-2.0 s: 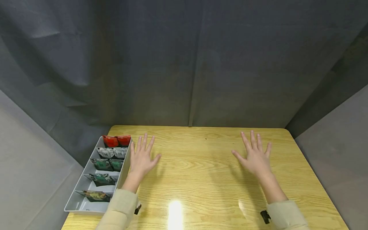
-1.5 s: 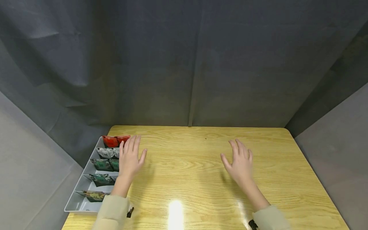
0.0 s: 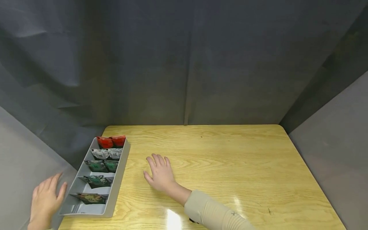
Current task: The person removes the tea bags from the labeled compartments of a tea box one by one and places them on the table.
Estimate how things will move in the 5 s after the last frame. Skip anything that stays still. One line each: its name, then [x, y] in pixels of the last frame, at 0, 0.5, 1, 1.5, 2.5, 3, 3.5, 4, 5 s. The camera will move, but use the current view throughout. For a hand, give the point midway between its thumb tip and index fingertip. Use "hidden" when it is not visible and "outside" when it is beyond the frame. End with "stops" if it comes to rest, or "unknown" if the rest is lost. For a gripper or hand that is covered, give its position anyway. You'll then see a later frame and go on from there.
left hand: [73, 175] [77, 179] [81, 181] [81, 182] [81, 182] [82, 180] [82, 180] [81, 180] [84, 175]
right hand: [153, 164] [137, 174] [127, 187] [125, 190] [122, 188] [120, 183] [120, 176] stops

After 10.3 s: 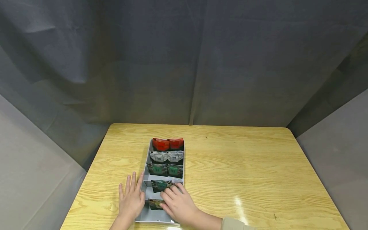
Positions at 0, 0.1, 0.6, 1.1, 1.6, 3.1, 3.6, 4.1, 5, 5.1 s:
black tea bag with yellow label: [159, 204] [159, 204] [158, 205] [160, 204] [161, 202] [201, 155] [201, 162] [201, 165] stops
right hand: [167, 197] [166, 198] [168, 201] [170, 199] [173, 194] [208, 146] [207, 152] stops

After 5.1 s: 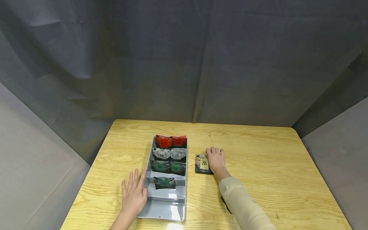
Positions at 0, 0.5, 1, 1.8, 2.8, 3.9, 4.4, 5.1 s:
black tea bag with teal label: [164, 183] [164, 183] [164, 183] [164, 183] [164, 182] [193, 154] [216, 153] [226, 165]
right hand: [211, 153] [201, 145] [183, 156] [171, 175] [172, 174] [200, 150] [224, 148] [231, 156]

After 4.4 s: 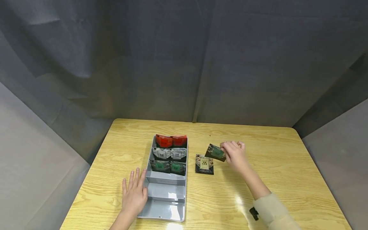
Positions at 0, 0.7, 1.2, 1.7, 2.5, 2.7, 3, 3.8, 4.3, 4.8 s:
black tea bag with teal label: [216, 153] [227, 165] stops
right hand: [225, 148] [232, 156] [229, 156] [228, 155] [228, 155] [228, 153] [221, 147] [186, 158] [181, 162] [181, 163]

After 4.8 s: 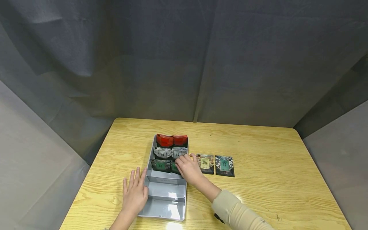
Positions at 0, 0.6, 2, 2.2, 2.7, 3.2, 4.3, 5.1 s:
black tea bag with green label: [177, 167] [178, 159] [239, 157] [245, 162] [245, 167] stops
right hand: [182, 163] [185, 154] [245, 147] [250, 151] [248, 156] [247, 158] [247, 155] [213, 145]

